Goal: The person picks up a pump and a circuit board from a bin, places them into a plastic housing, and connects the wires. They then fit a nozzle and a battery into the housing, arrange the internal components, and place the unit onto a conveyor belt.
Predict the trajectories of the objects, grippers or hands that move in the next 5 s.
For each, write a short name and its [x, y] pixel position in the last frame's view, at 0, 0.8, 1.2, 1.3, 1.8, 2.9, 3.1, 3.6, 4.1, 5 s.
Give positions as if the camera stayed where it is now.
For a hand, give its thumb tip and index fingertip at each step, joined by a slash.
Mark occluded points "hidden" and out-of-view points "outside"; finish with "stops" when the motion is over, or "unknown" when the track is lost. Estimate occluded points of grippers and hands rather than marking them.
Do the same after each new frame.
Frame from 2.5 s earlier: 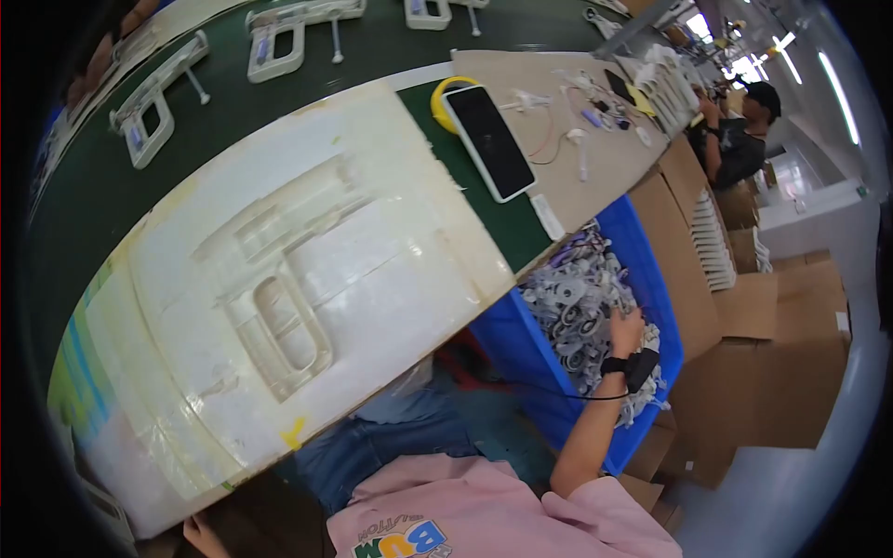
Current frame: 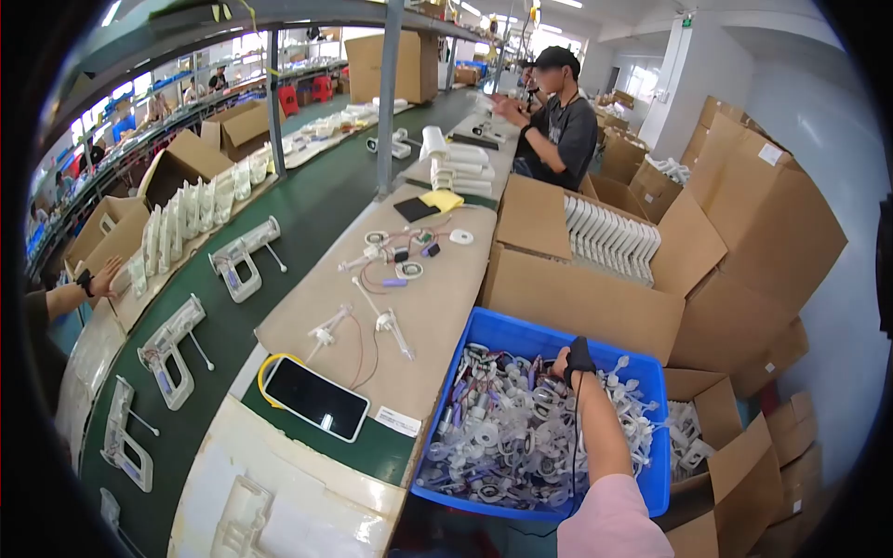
wired pump, circuit board and battery assembly: hidden [651, 279] [591, 356] [549, 418] [485, 459] hidden hidden hidden [171, 504] [216, 545]
right hand: [554, 360]/[560, 361] [726, 216]/[719, 210] [600, 332]/[589, 339] [560, 390]/[558, 391] [498, 456]/[493, 440] unknown

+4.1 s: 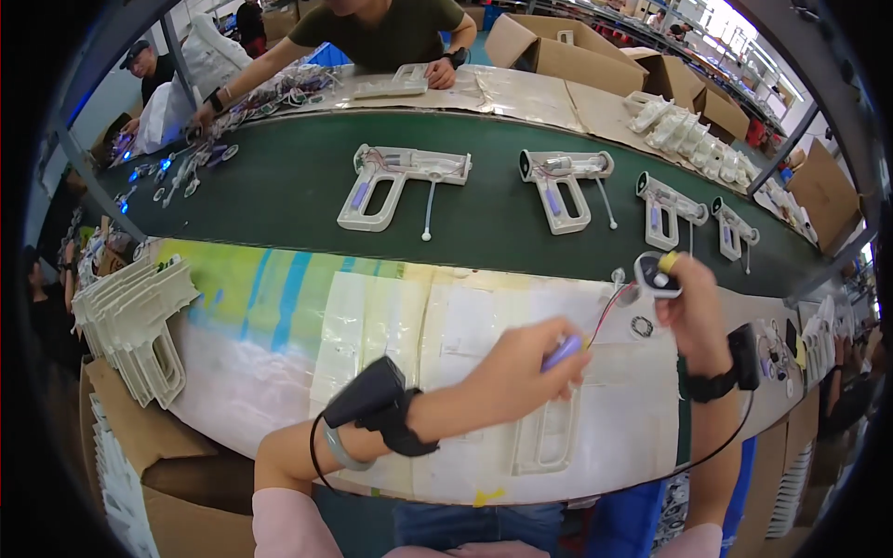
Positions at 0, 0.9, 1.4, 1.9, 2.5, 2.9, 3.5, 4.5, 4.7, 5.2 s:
white plastic gun-shaped housing: [547, 418] [547, 418] [547, 418] [547, 418] [547, 418] [547, 418] [547, 418] [501, 394] stops
wired pump, circuit board and battery assembly: [621, 296] [536, 335] [530, 340] [532, 338] [529, 337] [528, 330] [564, 307] [476, 365] [491, 367] [536, 397]
left hand: [584, 355]/[578, 349] [504, 403]/[507, 348] [488, 388]/[484, 346] [498, 430]/[499, 416] [505, 446]/[496, 405] [495, 431]/[492, 403] [576, 331]/[569, 270] [467, 373]/[456, 323] [481, 382]/[470, 323] [538, 425]/[546, 399]
right hand: [671, 255]/[663, 270] [510, 369]/[522, 370] [536, 451]/[542, 427] [529, 411]/[526, 398] [516, 400]/[515, 387] [565, 386]/[565, 368] [612, 329]/[613, 305] [523, 389]/[500, 369] [518, 397]/[513, 367] [568, 434]/[576, 418]

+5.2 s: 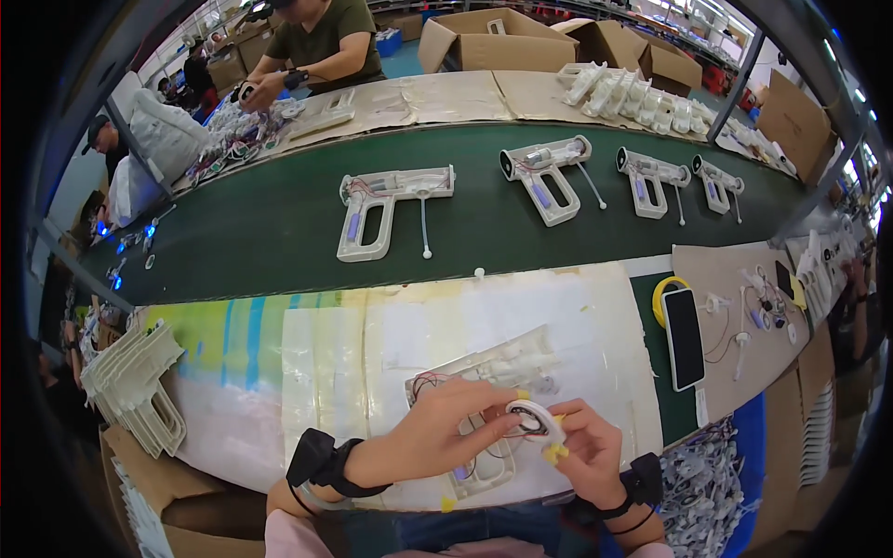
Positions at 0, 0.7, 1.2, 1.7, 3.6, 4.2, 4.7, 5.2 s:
wired pump, circuit board and battery assembly: [509, 407] [522, 396] [508, 371] [469, 362] [515, 341] [521, 349] [518, 350] [513, 354]
left hand: [513, 437]/[519, 408] [508, 382]/[518, 360] [505, 374]/[500, 358] [462, 325]/[458, 326] [505, 349]/[497, 347] [503, 364]/[497, 356] [499, 364]/[493, 358] [497, 365]/[490, 360]
right hand: [554, 441]/[560, 423] [588, 407]/[589, 401] [573, 387]/[579, 369] [523, 341]/[526, 326] [548, 347]/[546, 334] [548, 360]/[547, 347] stops

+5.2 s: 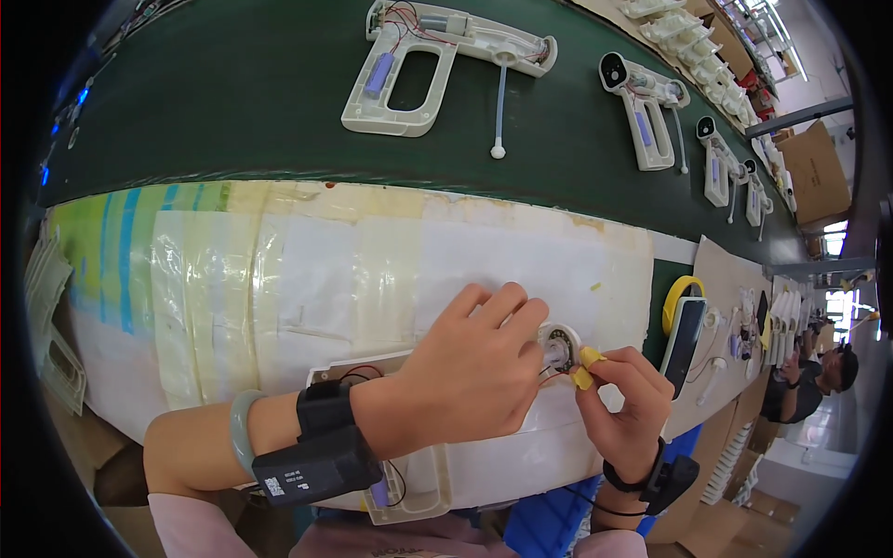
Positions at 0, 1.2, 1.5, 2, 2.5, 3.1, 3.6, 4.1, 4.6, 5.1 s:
white plastic gun-shaped housing: [426, 425] [426, 425] [426, 425] [426, 425] [369, 408] [358, 412] [342, 414] [349, 405] [327, 394] [302, 392]
wired pump, circuit board and battery assembly: [547, 360] [384, 395] [359, 424] [319, 442] [348, 441] [366, 441] [362, 449] [343, 409] [282, 393] [252, 379]
left hand: [521, 373]/[514, 364] [411, 362]/[403, 333] [374, 349]/[362, 340] [318, 372]/[336, 353] [343, 388]/[355, 361] [366, 399]/[370, 364] [371, 410]/[360, 400] [346, 406]/[336, 404] [320, 380]/[304, 355] [270, 381]/[262, 370]
right hand: [583, 380]/[591, 368] [559, 387]/[566, 380] [455, 377]/[443, 353] [516, 368]/[491, 366] [505, 373]/[503, 375] [487, 381]/[491, 367] [456, 417]/[460, 381] [431, 410]/[438, 406] [364, 460]/[385, 468] [342, 452]/[368, 451]

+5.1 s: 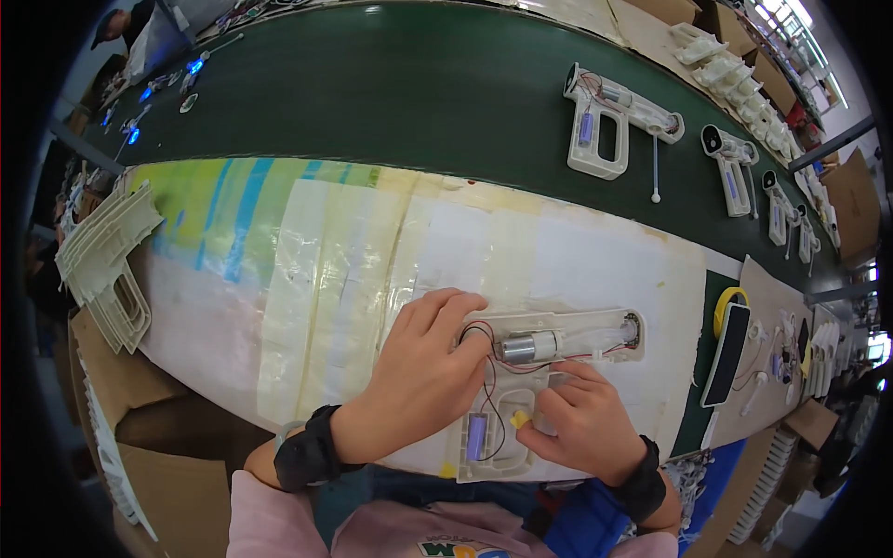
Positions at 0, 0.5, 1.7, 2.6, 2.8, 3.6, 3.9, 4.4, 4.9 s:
white plastic gun-shaped housing: [523, 365] [519, 366] [512, 364] [442, 91] [460, 82] stops
wired pump, circuit board and battery assembly: [525, 346] [517, 345] [506, 341] [434, 70] [459, 62] stops
white plastic gun-shaped housing: hidden hidden hidden [119, 257] [119, 257] [119, 257] [110, 258] [243, 275] [396, 265]
left hand: [474, 361]/[479, 350] [471, 355]/[474, 346] [389, 279]/[395, 267] [331, 243]/[335, 236] [343, 256]/[348, 248] [228, 220]/[208, 202] [118, 254]/[104, 241] [208, 267]/[211, 247] [238, 111]/[228, 114]
right hand: [525, 422]/[553, 418] [514, 420]/[544, 415] [507, 434]/[525, 431] [458, 133]/[483, 145] [498, 109]/[506, 103] [519, 184]/[546, 125] [531, 273]/[554, 231] [496, 304]/[517, 257] [488, 415]/[535, 371]

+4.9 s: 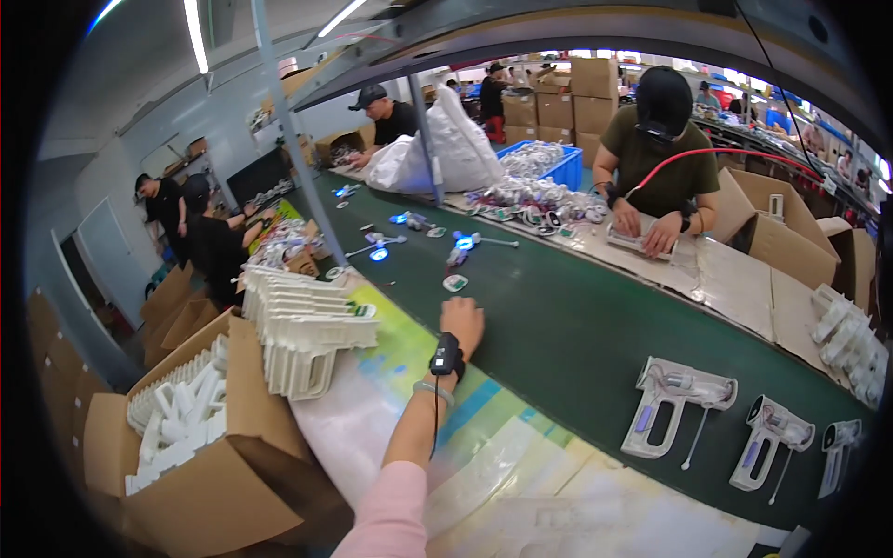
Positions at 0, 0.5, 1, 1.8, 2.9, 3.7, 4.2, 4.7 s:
wired pump, circuit board and battery assembly: [462, 251] [462, 251] [466, 262] [470, 263] [478, 287] [764, 462] [747, 520] [742, 541]
left hand: [493, 317]/[483, 313] [472, 284]/[449, 270] [429, 287]/[416, 280] [438, 292]/[408, 287] [470, 294]/[466, 291] [820, 350]/[814, 371] [806, 463]/[804, 437] [806, 480]/[810, 472]

